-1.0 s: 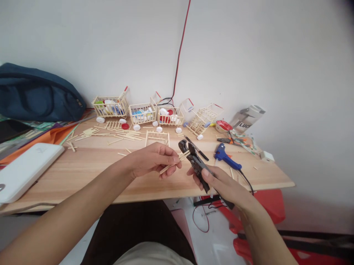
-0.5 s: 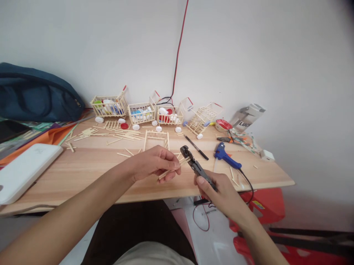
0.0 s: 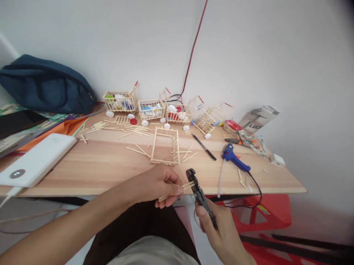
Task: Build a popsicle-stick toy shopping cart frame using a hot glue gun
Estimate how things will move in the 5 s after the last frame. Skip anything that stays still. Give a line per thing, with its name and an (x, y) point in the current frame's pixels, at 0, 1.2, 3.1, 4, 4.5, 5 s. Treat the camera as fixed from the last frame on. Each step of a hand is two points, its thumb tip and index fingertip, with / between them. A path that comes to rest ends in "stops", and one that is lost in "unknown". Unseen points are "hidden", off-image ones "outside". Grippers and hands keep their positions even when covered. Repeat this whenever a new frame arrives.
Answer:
black hand cutter: hidden (207, 202) (211, 200) (237, 206) (235, 203) (217, 197)
pair of wooden sticks: (178, 191) (113, 160) hidden hidden hidden hidden
thin wooden stick: (190, 157) (190, 157) (190, 157) (173, 143) (158, 132) (170, 143)
left hand: (186, 194)/(179, 202) (120, 165)/(116, 172) (138, 145)/(136, 143) (195, 167)/(197, 165) (158, 141)/(157, 143) (166, 138)/(168, 138)

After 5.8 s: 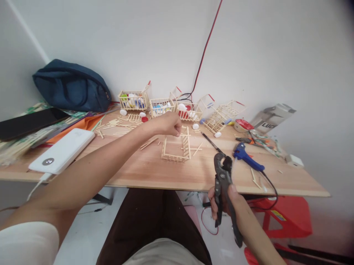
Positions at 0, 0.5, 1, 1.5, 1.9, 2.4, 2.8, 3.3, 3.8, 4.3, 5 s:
black hand cutter: (223, 184) (220, 165) (220, 166) (218, 159) (219, 160) (219, 158) (216, 155) (215, 153) (219, 144) (218, 147) (222, 147)
thin wooden stick: (181, 140) (192, 139) (201, 153) (202, 152) (202, 152) (203, 151) (206, 147) (206, 144) (214, 136) (215, 136) (218, 137)
left hand: (176, 134)/(178, 136) (194, 141)/(197, 143) (202, 155)/(209, 154) (202, 154)/(209, 152) (200, 153)/(209, 151) (203, 150)/(211, 150) (206, 147)/(202, 156) (204, 145)/(201, 155) (210, 134)/(210, 143) (212, 135)/(210, 145) (217, 136)/(213, 144)
right hand: (230, 186)/(211, 193) (224, 164)/(206, 176) (222, 166)/(206, 178) (214, 168)/(213, 177) (214, 170)/(220, 184) (215, 167)/(222, 181) (212, 164)/(217, 177) (207, 161)/(214, 174) (209, 152)/(206, 155) (208, 158)/(208, 166) (213, 156)/(219, 171)

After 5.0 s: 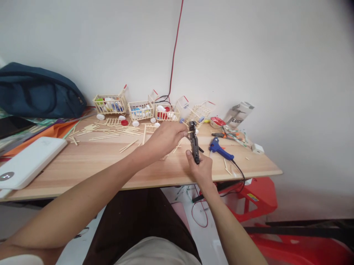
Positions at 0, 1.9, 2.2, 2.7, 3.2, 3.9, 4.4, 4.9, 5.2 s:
black hand cutter: (194, 143) (198, 143) (210, 144) (216, 148) (214, 135) (197, 133) (191, 137) (189, 138) (188, 138)
thin wooden stick: hidden (175, 147) (175, 147) (180, 144) (187, 139) (185, 151) (181, 155) stops
left hand: (186, 133)/(184, 141) (132, 138)/(129, 138) (167, 133)/(169, 136) (187, 151)/(186, 148) (179, 145)/(180, 144) (122, 131)/(121, 133) (126, 139)/(126, 140) (114, 137)/(114, 138) (113, 134)/(113, 137)
right hand: (186, 152)/(193, 164) (192, 147)/(186, 156) (206, 146)/(195, 154) (209, 148)/(197, 156) (197, 140)/(190, 140) (182, 140)/(186, 144) (178, 143)/(182, 148) stops

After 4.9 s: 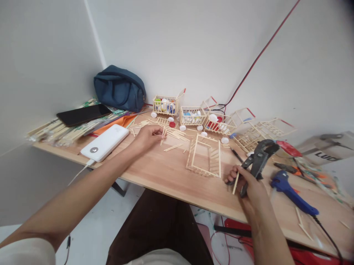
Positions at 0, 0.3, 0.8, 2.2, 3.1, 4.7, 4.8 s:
black hand cutter: (256, 163) (253, 163) (239, 159) (311, 186) (310, 190) (274, 218) (272, 224)
thin wooden stick: (236, 182) (237, 182) (242, 191) stops
pair of wooden sticks: (163, 135) (161, 135) (191, 157) (260, 207) (257, 208) (250, 211) (252, 213)
left hand: (167, 137)/(165, 137) (168, 135)/(165, 136) (201, 160)/(199, 158) (268, 232)/(251, 231) (263, 234)/(248, 233) (271, 218)/(256, 226) (272, 220)/(261, 229)
right hand: (235, 166)/(237, 171) (234, 166)/(236, 172) (232, 166)/(237, 177) (274, 187)/(267, 194) (269, 188)/(263, 193) (301, 237)/(259, 234) (296, 246)/(258, 245)

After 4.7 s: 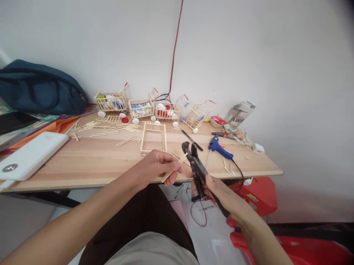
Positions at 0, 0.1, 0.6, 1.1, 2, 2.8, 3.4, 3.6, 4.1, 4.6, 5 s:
black hand cutter: (197, 168) (196, 172) (200, 178) (203, 182) (200, 196) (198, 202) (212, 191) (198, 185) (200, 160) (182, 153) (196, 148)
pair of wooden sticks: (175, 167) (177, 168) (181, 174) (183, 177) (182, 192) (179, 198) (110, 133) hidden hidden hidden hidden
left hand: (185, 166)/(180, 176) (186, 167)/(184, 177) (195, 170)/(189, 180) (195, 174)/(191, 185) (197, 191)/(190, 200) (194, 199)/(187, 208) (117, 137)/(113, 144) (126, 139)/(119, 139) (125, 137)/(124, 139) (115, 129)/(114, 132) (126, 127)/(121, 130)
right hand: (206, 171)/(193, 184) (204, 178)/(193, 191) (209, 189)/(195, 189) (214, 192)/(197, 194) (202, 208)/(206, 225) (199, 215)/(200, 228) (213, 202)/(205, 212) (199, 197)/(193, 207) (192, 168)/(193, 175) (188, 164)/(189, 165) (185, 159)/(188, 163)

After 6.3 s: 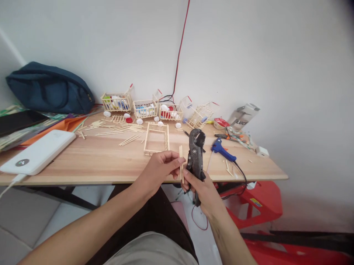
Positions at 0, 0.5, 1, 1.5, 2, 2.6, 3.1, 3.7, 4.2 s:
black hand cutter: (196, 158) (195, 158) (196, 160) (193, 162) (194, 160) (196, 160) (189, 167) (185, 161) (195, 156)
thin wooden stick: (182, 164) (180, 161) (180, 161) (177, 161) (178, 162) (176, 160) (173, 170) (170, 185) (176, 177)
short wooden stick: (180, 162) (178, 158) (178, 159) (175, 159) (177, 160) (174, 159) (171, 172) (168, 188) (175, 180)
left hand: (189, 159)/(183, 166) (187, 156)/(180, 164) (185, 159)/(180, 163) (184, 162)/(177, 165) (182, 160)/(180, 162) (183, 158)/(176, 163) (169, 178)/(166, 186) (181, 188)/(178, 197) (186, 181)/(181, 189)
right hand: (182, 168)/(182, 177) (180, 169)/(180, 175) (179, 169)/(180, 177) (176, 171)/(177, 179) (176, 172)/(177, 177) (179, 171)/(181, 176) (181, 184)/(187, 187) (185, 182)/(193, 184) (190, 172)/(196, 181)

